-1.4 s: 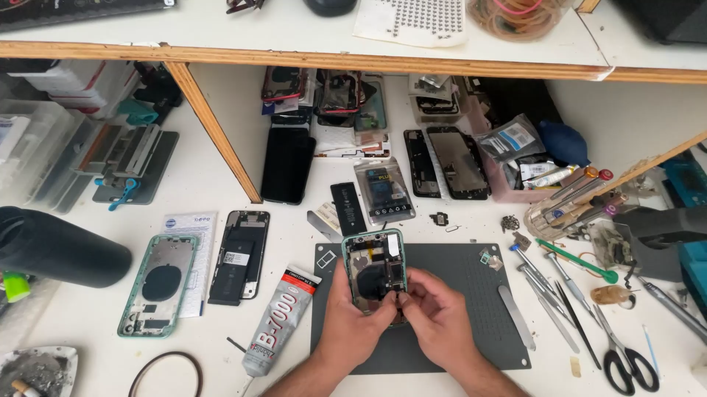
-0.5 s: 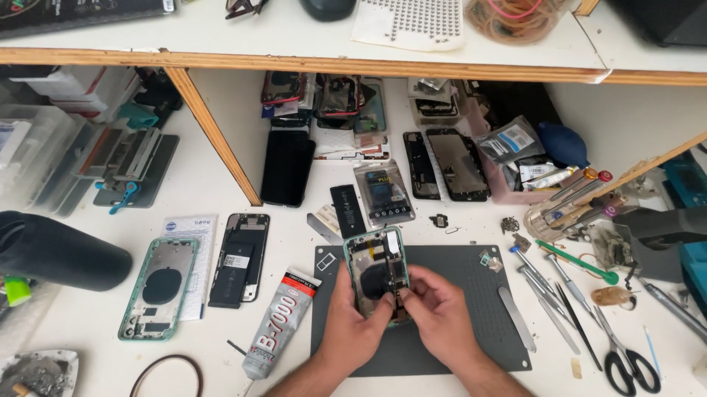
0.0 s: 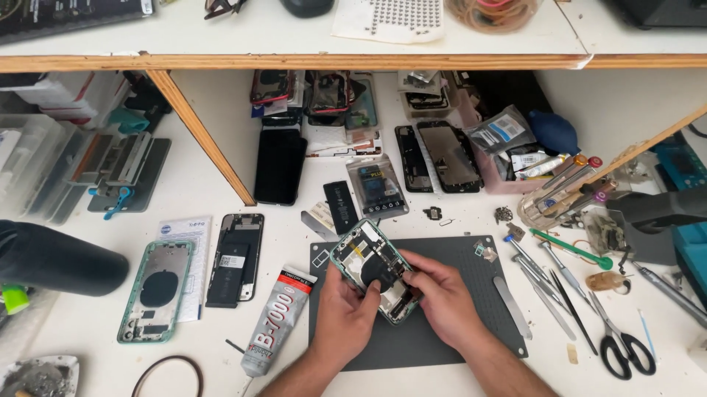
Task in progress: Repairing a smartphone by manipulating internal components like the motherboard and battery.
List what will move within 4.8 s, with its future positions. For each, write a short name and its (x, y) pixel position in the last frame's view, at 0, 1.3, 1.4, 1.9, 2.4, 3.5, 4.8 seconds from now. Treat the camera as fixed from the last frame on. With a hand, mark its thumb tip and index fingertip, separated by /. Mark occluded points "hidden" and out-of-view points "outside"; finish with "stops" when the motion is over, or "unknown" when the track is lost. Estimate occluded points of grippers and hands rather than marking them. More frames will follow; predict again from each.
left hand: (377, 281)/(364, 252) (383, 293)/(368, 303) (382, 289)/(378, 286) (382, 292)/(365, 306) (384, 295)/(355, 314) (383, 295)/(356, 311) (375, 287)/(375, 276)

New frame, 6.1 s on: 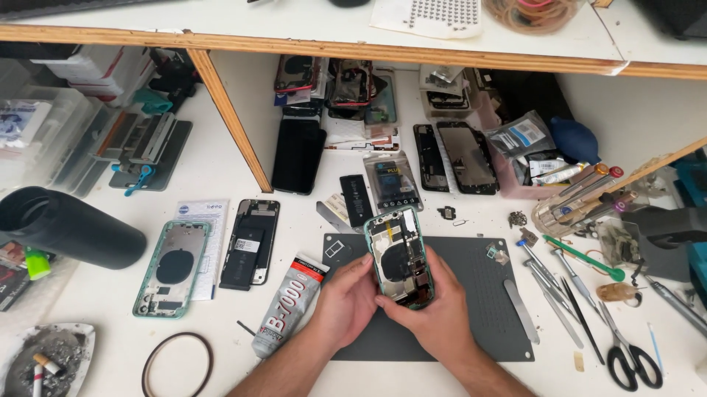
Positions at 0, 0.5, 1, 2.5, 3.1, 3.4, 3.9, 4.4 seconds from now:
left hand: (373, 258)/(399, 248) (365, 250)/(399, 243) (371, 262)/(397, 254) (358, 247)/(395, 244) (360, 249)/(397, 250) (361, 248)/(395, 249) (368, 252)/(395, 261) (362, 249)/(396, 253)
right hand: (381, 295)/(403, 247) (379, 297)/(415, 248) (381, 297)/(413, 249) (382, 299)/(422, 245) (383, 301)/(418, 245) (383, 302)/(418, 243) (387, 307)/(405, 245) (387, 300)/(416, 244)

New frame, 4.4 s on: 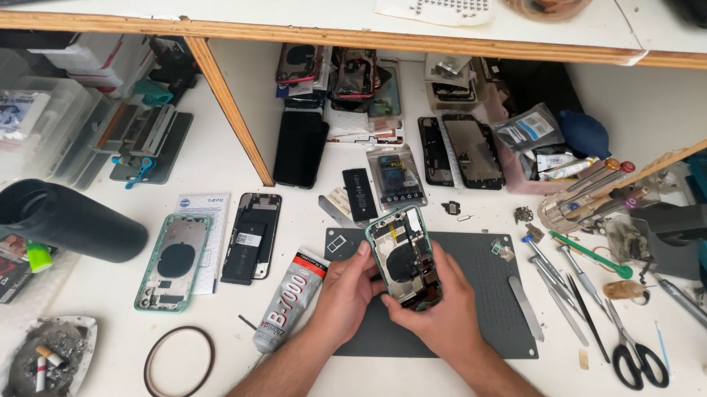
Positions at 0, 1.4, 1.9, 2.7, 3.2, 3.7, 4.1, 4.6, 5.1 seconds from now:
open green phone chassis with motherboard: (403, 258) (400, 265) (397, 266) (399, 265) (387, 264) (395, 267) (395, 269) (400, 278) (404, 281)
silver screwdriver with blue cap: (546, 260) (546, 260) (546, 260) (546, 260) (546, 260) (543, 252) (562, 234) (512, 289) (442, 264)
left hand: (365, 245)/(399, 249) (364, 245)/(388, 263) (366, 246)/(377, 280) (369, 246)/(362, 285) (358, 244)/(372, 232) (366, 245)/(371, 237) (366, 246)/(370, 238) (376, 243)/(381, 232) (385, 248)/(394, 226)
right hand: (389, 297)/(420, 240) (377, 304)/(432, 249) (371, 319)/(426, 253) (373, 313)/(428, 250) (538, 254)/(533, 238) (534, 244)/(534, 255) (576, 238)/(581, 208) (526, 297)/(507, 285) (439, 270)/(435, 253)

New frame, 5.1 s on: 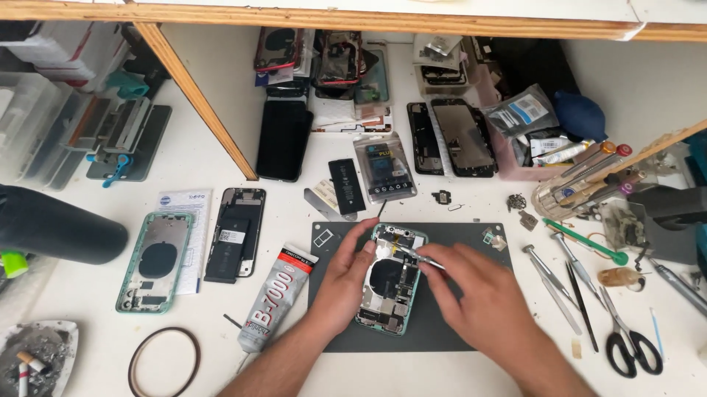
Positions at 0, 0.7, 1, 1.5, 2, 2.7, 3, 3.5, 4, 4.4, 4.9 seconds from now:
silver screwdriver with blue cap: (429, 261) (422, 250) (423, 251) (422, 250) (423, 253) (422, 252) (421, 252) (420, 251) (420, 248) (446, 246) (472, 223)
left hand: (371, 244)/(380, 221) (372, 245)/(377, 238) (373, 245)/(377, 239) (373, 244)/(378, 239) (373, 245)/(378, 239) (373, 246)/(380, 239) (374, 246)/(380, 240) (375, 248)/(380, 241) (375, 247)/(381, 241) (369, 244)/(381, 232) (365, 247)/(376, 233)
right hand: (425, 267)/(420, 250) (425, 255)/(421, 247) (423, 254)/(419, 247) (421, 255)/(418, 247) (420, 259)/(422, 251) (421, 257)/(422, 251) (422, 258)/(422, 252) (420, 256)/(422, 251) (421, 256)/(422, 253) (449, 253)/(448, 229) (481, 233)/(468, 231)

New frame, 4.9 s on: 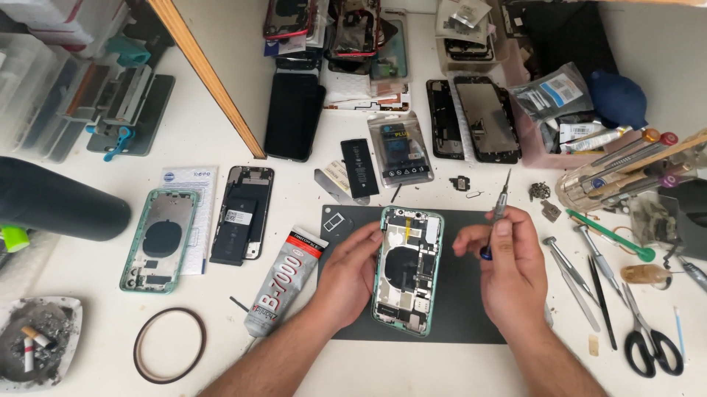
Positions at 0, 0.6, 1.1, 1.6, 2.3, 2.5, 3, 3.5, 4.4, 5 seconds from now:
open green phone chassis with motherboard: (408, 271) (409, 277) (407, 254) (409, 251) (410, 256) (409, 262) (412, 266) (407, 270) (418, 251) (407, 253)
silver screwdriver with blue cap: (497, 215) (505, 229) (481, 233) (485, 235) (493, 239) (500, 248) (508, 258) (505, 264) (509, 231) (588, 195)
left hand: (377, 236)/(389, 221) (380, 239)/(387, 225) (380, 236)/(387, 215) (376, 241)/(391, 217) (387, 248)/(387, 214) (387, 249)/(401, 223) (389, 256)/(401, 217) (386, 250)/(405, 225) (389, 256)/(391, 213) (380, 244)/(383, 222)
right hand: (505, 226)/(490, 223) (474, 241)/(472, 254) (444, 248)/(469, 255) (445, 247)/(471, 255) (445, 248)/(478, 257) (443, 263)/(477, 269) (443, 273)/(487, 273) (435, 283)/(480, 282) (455, 241)/(488, 249) (581, 206)/(569, 194)

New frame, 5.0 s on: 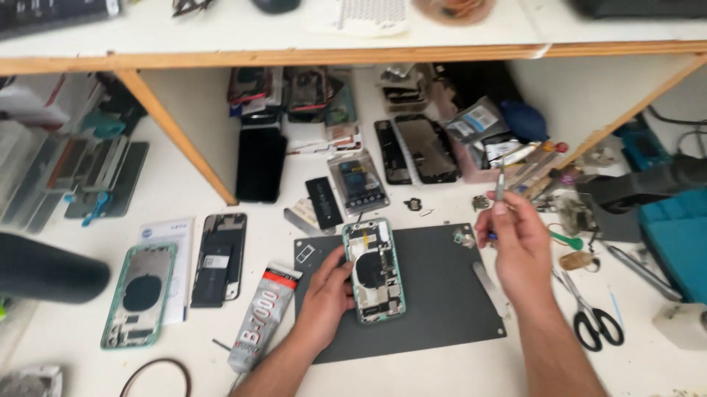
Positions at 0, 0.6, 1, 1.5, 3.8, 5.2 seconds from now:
open green phone chassis with motherboard: (374, 270) (383, 280) (383, 277) (386, 287) (391, 283) (394, 282)
silver screwdriver with blue cap: (498, 196) (542, 265) (542, 262) (543, 259) hidden hidden
left hand: (348, 264)/(350, 245) (359, 270)/(360, 251) (359, 275)/(363, 250) (364, 278)/(379, 267) (354, 367)/(358, 358) (228, 304)/(205, 305)
right hand: (498, 206)/(488, 198) (538, 268)/(531, 261) (521, 255)/(526, 240) (454, 309)/(453, 286) (428, 309)/(415, 249) (426, 299)/(422, 270)

